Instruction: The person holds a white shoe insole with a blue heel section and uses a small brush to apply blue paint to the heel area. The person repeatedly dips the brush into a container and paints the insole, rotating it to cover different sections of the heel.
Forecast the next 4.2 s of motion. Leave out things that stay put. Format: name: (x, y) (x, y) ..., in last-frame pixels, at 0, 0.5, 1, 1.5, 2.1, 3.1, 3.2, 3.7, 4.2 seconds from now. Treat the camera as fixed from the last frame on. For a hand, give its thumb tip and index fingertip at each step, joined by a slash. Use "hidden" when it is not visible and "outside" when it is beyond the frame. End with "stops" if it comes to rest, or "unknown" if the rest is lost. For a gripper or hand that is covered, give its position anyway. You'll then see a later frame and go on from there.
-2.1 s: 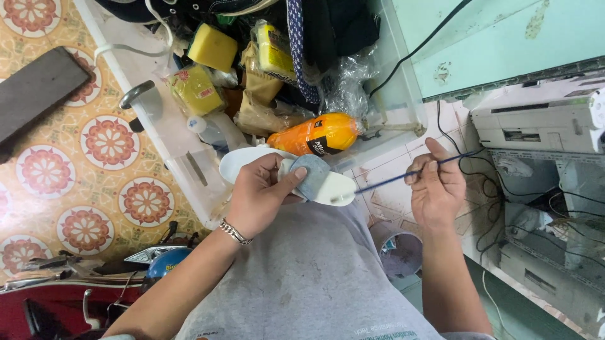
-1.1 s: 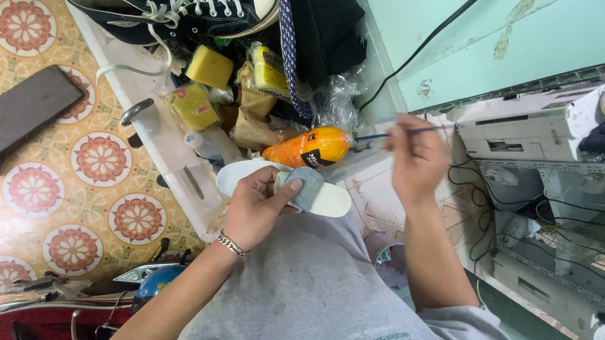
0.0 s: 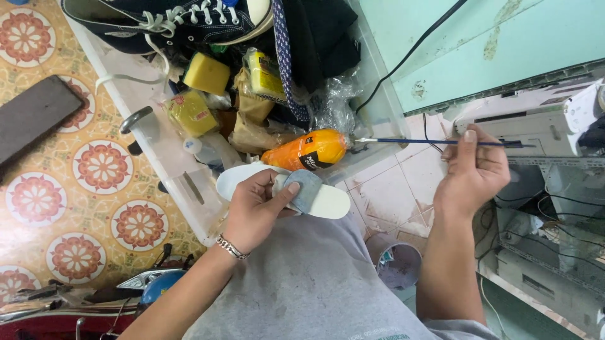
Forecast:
thin blue-handled brush: (444, 142) (412, 177) (402, 189) (402, 184) (398, 181) (373, 175) (377, 167) (371, 177) (379, 171)
right hand: (470, 133)/(472, 129) (435, 164)/(433, 162) (428, 168)/(427, 166) (430, 168)/(427, 165) (423, 163)/(420, 160) (394, 159)/(392, 157) (401, 158)/(398, 154) (394, 163)/(393, 159) (406, 164)/(405, 160)

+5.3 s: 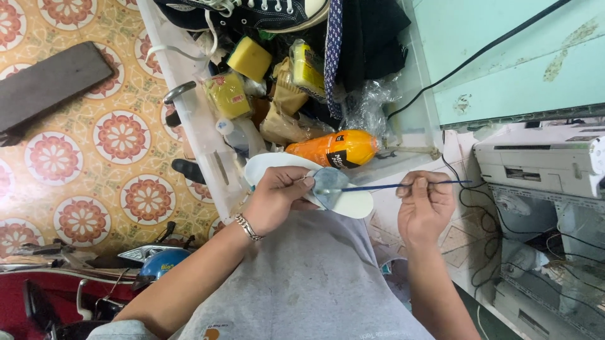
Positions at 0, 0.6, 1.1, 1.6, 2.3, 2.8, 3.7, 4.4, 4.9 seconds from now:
thin blue-handled brush: (397, 185) (410, 189) (416, 193) (414, 190) (397, 186) (477, 168) (486, 151) (436, 172) (411, 172)
right hand: (425, 176)/(425, 173) (445, 176)/(439, 176) (444, 183)/(441, 183) (443, 181)/(440, 183) (427, 172)/(425, 174) (500, 165)/(492, 170) (510, 141)/(509, 147) (473, 160)/(477, 162) (439, 161)/(435, 164)

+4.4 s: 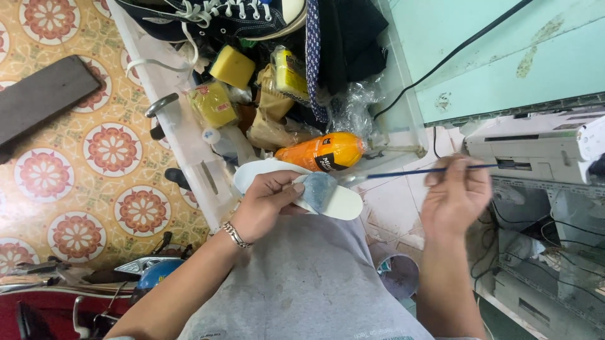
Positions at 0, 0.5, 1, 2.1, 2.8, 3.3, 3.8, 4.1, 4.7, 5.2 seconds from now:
thin blue-handled brush: (423, 171) (398, 172) (394, 179) (402, 178) (391, 183) (396, 172) (389, 181) (399, 180) stops
right hand: (458, 157)/(461, 160) (424, 161)/(421, 164) (420, 167)/(418, 167) (430, 170)/(431, 171) (421, 174)/(422, 175) (423, 166)/(425, 165) (415, 169)/(416, 167) (425, 169)/(425, 165) (425, 167)/(421, 166) (424, 169)/(421, 169)

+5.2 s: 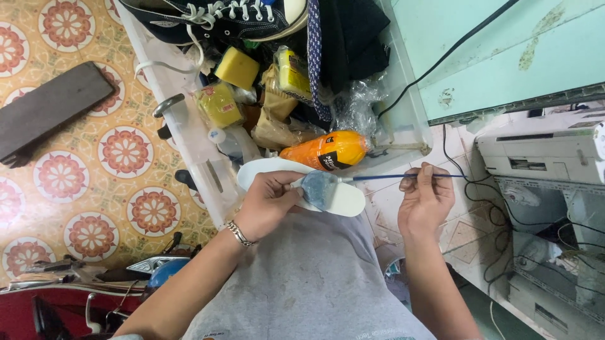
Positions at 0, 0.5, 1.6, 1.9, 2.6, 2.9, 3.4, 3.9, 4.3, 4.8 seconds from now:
white insole with blue heel: (302, 185) (302, 185) (302, 185) (303, 185) (303, 184) (303, 186) (303, 185) (302, 186) (302, 183) (311, 176)
thin blue-handled brush: (400, 177) (395, 180) (401, 184) (399, 182) (407, 178) (426, 175) (465, 157) (398, 129) (421, 137) (470, 157)
left hand: (305, 189)/(315, 176) (305, 189)/(316, 175) (304, 188)/(314, 176) (303, 188)/(313, 175) (303, 188)/(315, 175) (301, 190)/(315, 179) (301, 186)/(315, 180) (297, 183)/(309, 187) (297, 180)/(308, 186) (313, 179)/(321, 185)
right hand: (428, 166)/(425, 166) (424, 167)/(421, 168) (432, 168)/(428, 170) (428, 166)/(425, 169) (432, 168)/(429, 169) (462, 165)/(459, 171) (483, 149)/(486, 155) (377, 126)/(381, 125) (409, 131)/(408, 131) (504, 151)/(501, 158)

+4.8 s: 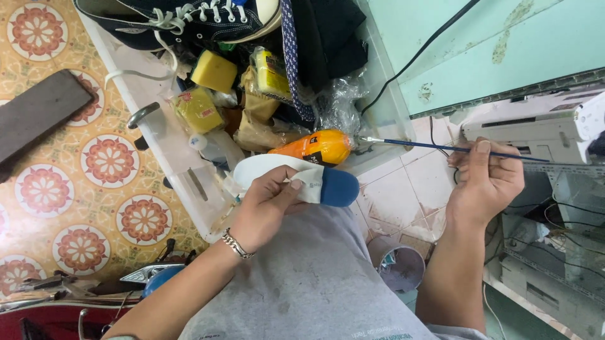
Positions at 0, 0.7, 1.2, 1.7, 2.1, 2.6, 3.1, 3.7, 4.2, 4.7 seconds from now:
thin blue-handled brush: (454, 149) (432, 168) (416, 162) (410, 162) (412, 167) (415, 164) (413, 172) (413, 178) (416, 177) (413, 181)
right hand: (486, 142)/(484, 149) (460, 153)/(461, 156) (438, 143)/(436, 146) (431, 140)/(429, 143) (432, 146)/(430, 148) (437, 148)/(435, 149) (436, 158)/(435, 158) (439, 168)/(439, 166) (442, 167)/(443, 165) (437, 169)/(437, 168)

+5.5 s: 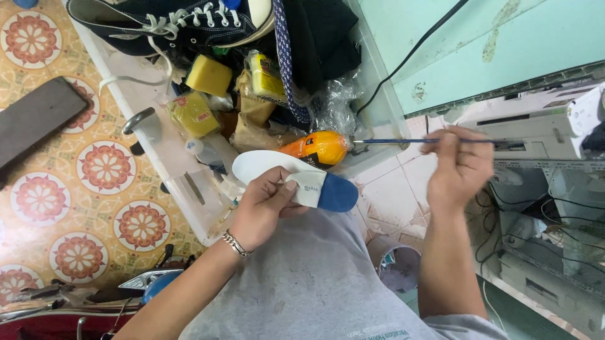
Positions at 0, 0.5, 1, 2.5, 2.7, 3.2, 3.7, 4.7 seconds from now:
thin blue-handled brush: (430, 141) (387, 129) (451, 138) (405, 186) (411, 182) (408, 186) (400, 186) (418, 183)
right hand: (447, 133)/(450, 133) (367, 129)/(366, 127) (478, 128)/(476, 135) (434, 174)/(436, 173) (440, 174)/(442, 173) (432, 174)/(431, 175) (428, 171)/(428, 174) (442, 171)/(442, 172)

